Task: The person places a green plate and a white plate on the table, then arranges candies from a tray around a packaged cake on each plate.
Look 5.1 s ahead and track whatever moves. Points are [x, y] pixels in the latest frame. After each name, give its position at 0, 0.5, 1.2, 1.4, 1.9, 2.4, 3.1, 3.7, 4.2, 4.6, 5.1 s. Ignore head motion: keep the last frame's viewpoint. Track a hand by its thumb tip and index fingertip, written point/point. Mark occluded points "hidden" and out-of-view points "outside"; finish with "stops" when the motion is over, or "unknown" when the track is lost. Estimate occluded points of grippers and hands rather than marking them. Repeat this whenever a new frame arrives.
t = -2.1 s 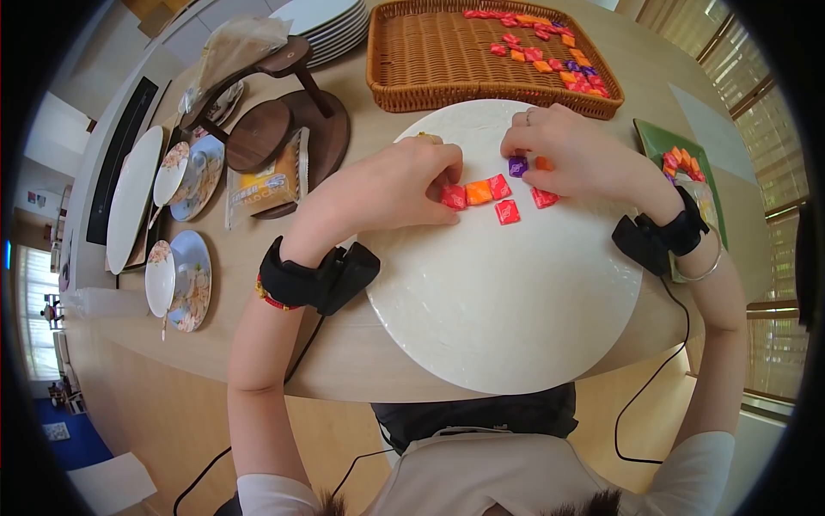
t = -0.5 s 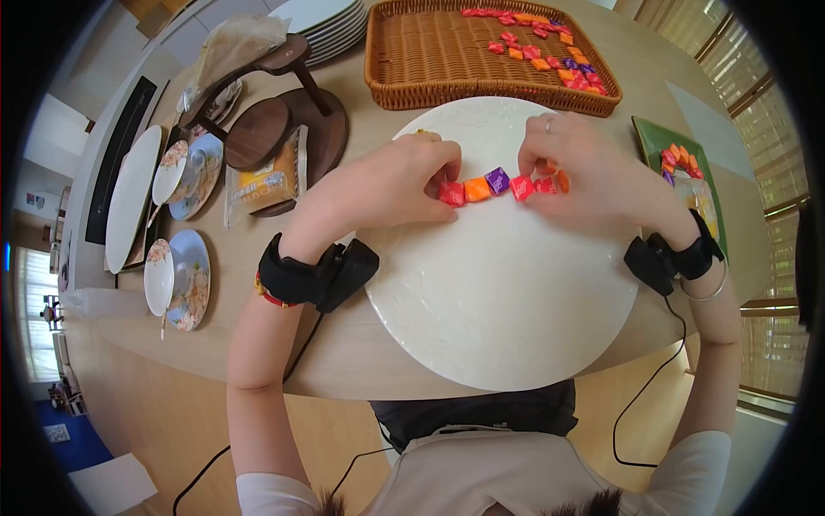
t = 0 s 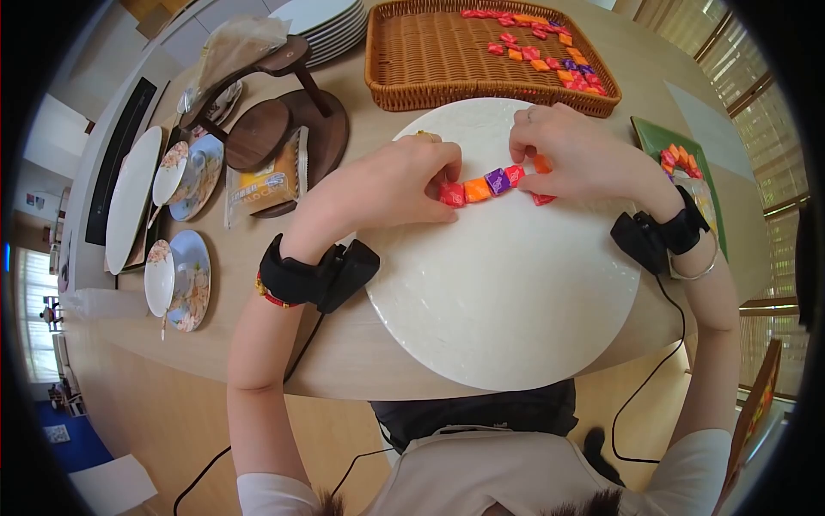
orange wrapped candy: [541, 164] [546, 164] [552, 164] [549, 165] [546, 150] [522, 174] stops
red wrapped candy: [543, 199] [543, 199] [543, 199] [543, 199] [543, 199] [543, 199] [543, 199] [543, 199] [543, 199] [546, 209] [542, 171]
red wrapped candy: hidden hidden hidden hidden hidden hidden [554, 179] [539, 174] [538, 173] [538, 172] hidden
right hand: [533, 176]/[537, 161] [558, 168]/[555, 157] [557, 169]/[560, 162] [552, 170]/[555, 159] [550, 163]/[540, 146] [535, 181]/[518, 159] [561, 193]/[562, 176] [557, 179]/[553, 166] [561, 201]/[551, 189] [561, 205]/[560, 198] [558, 181]/[556, 161]

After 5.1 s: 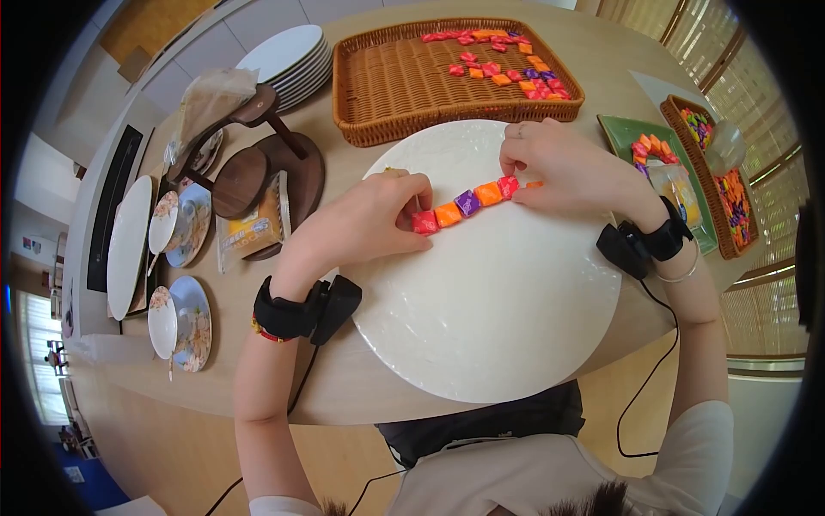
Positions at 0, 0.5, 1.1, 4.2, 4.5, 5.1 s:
right hand: [526, 193]/[522, 173] [546, 203]/[544, 180] [542, 201]/[546, 182] [534, 203]/[545, 187] [536, 204]/[547, 187] [518, 201]/[507, 168]

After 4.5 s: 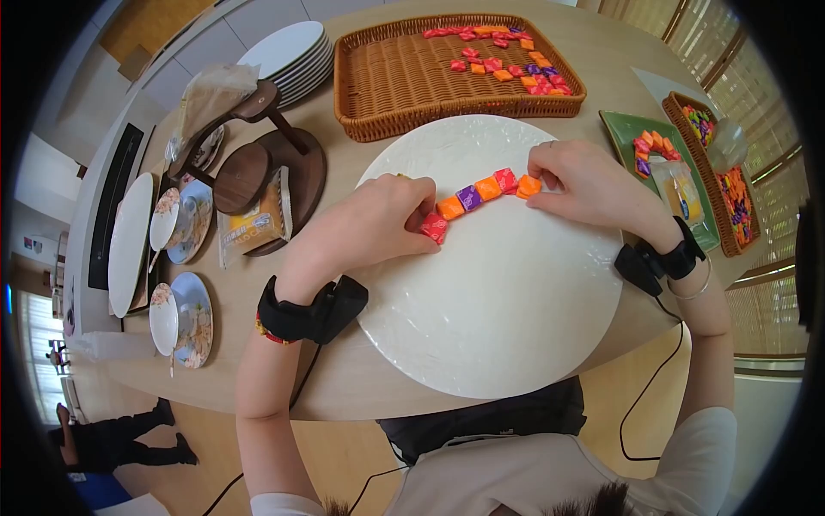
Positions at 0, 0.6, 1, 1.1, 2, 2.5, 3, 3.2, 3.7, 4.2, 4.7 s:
left hand: [429, 247]/[419, 215] [430, 247]/[421, 214] [426, 245]/[419, 212] [426, 245]/[419, 212] [428, 250]/[413, 230] [407, 220]/[387, 210] [416, 207]/[406, 200] [427, 204]/[417, 193] [465, 59]/[462, 52] [470, 82]/[465, 69] [463, 82]/[450, 72]
right hand: [539, 199]/[550, 182] [521, 196]/[510, 163] [474, 213]/[456, 202] [470, 211]/[455, 204] [537, 188]/[524, 155] [513, 59]/[512, 50] [478, 61]/[479, 55] [499, 54]/[501, 50] [497, 64]/[498, 54] [491, 77]/[487, 63] [494, 81]/[494, 71]

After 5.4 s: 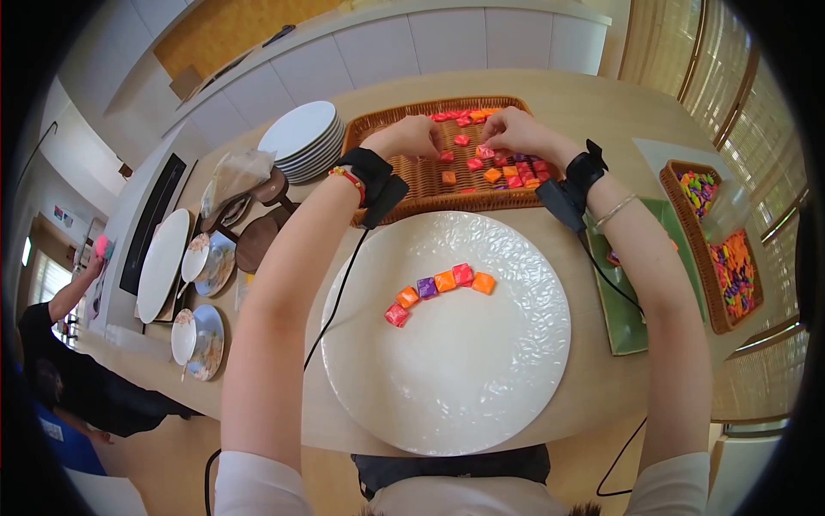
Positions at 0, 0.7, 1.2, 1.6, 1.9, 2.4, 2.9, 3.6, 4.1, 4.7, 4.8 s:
orange wrapped candy: [449, 178] [449, 178] [449, 178] [449, 178] [449, 178] [449, 178] [442, 177] [434, 175] stops
left hand: [438, 160]/[436, 153] [446, 169]/[445, 153] [436, 173]/[434, 159] [422, 187]/[419, 176] [421, 189]/[418, 178] [441, 195]/[435, 177] [459, 194]/[457, 167] [436, 184]/[438, 166] [433, 187]/[433, 168] [427, 182]/[426, 167] [427, 177]/[426, 164]
right hand: [483, 144]/[482, 145] [477, 176]/[470, 159] [473, 170]/[473, 161] [445, 184]/[444, 176] [443, 175]/[442, 167] [459, 168]/[460, 160] [485, 166]/[483, 155] [494, 168]/[495, 157] [472, 192]/[472, 170] [459, 186]/[463, 177] [463, 181]/[467, 173]

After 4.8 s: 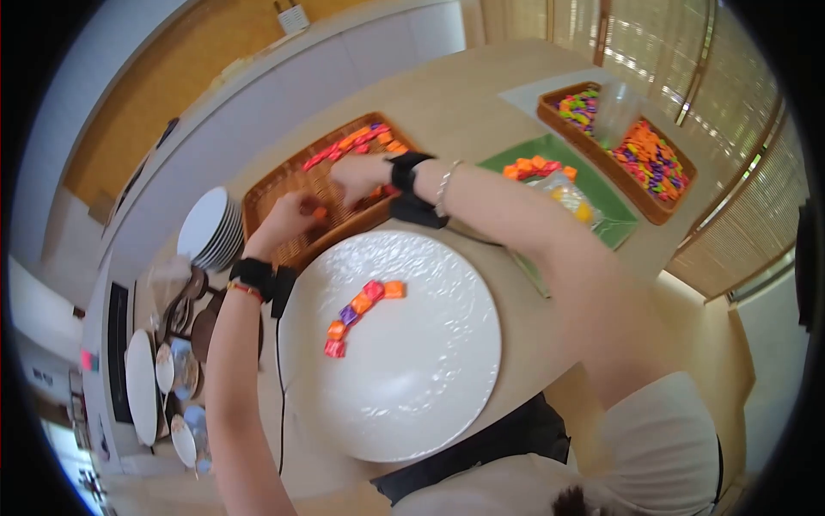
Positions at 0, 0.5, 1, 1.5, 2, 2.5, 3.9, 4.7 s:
orange wrapped candy: [320, 213] [335, 356] [327, 380] [334, 379] [335, 375] stops
red wrapped candy: hidden [324, 359] [323, 383] [319, 381] [338, 378] [332, 368] stops
pair of red wrapped candies: hidden [389, 310] [373, 351] [377, 355] [373, 359] [375, 357] [414, 292] [409, 293]
left hand: [318, 220]/[314, 208] [333, 364]/[331, 337] [328, 384]/[320, 362] [320, 386]/[313, 368] [337, 384]/[330, 368] [328, 377]/[325, 363] [323, 380]/[308, 343] [328, 380]/[313, 345]
right hand: [349, 209]/[351, 200] [389, 314]/[387, 298] [376, 358]/[368, 348] [387, 361]/[371, 350] [383, 362]/[370, 353] [386, 361]/[372, 345] [417, 298]/[422, 283] [411, 307]/[411, 277]

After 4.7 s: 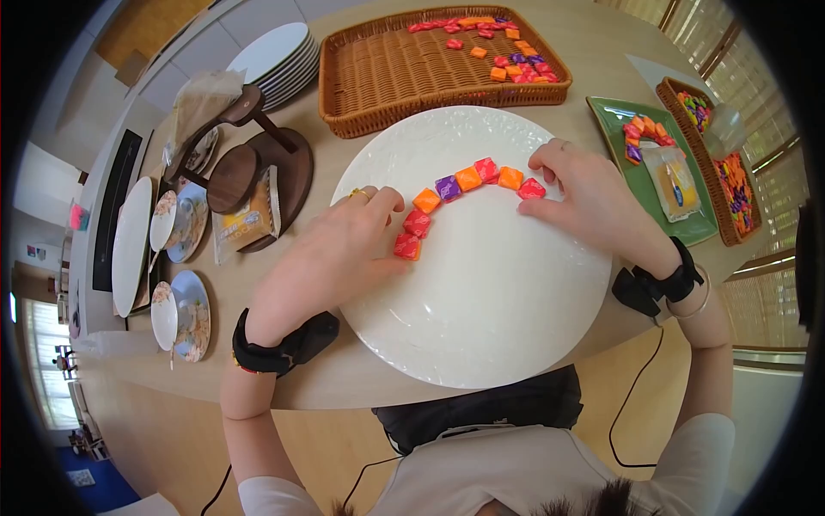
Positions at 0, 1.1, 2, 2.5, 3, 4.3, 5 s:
right hand: [532, 205]/[540, 172] [499, 178]/[493, 159] [459, 194]/[452, 179] [462, 189]/[450, 157] [500, 185]/[494, 160] [581, 194]/[592, 149] [711, 107]/[731, 120]

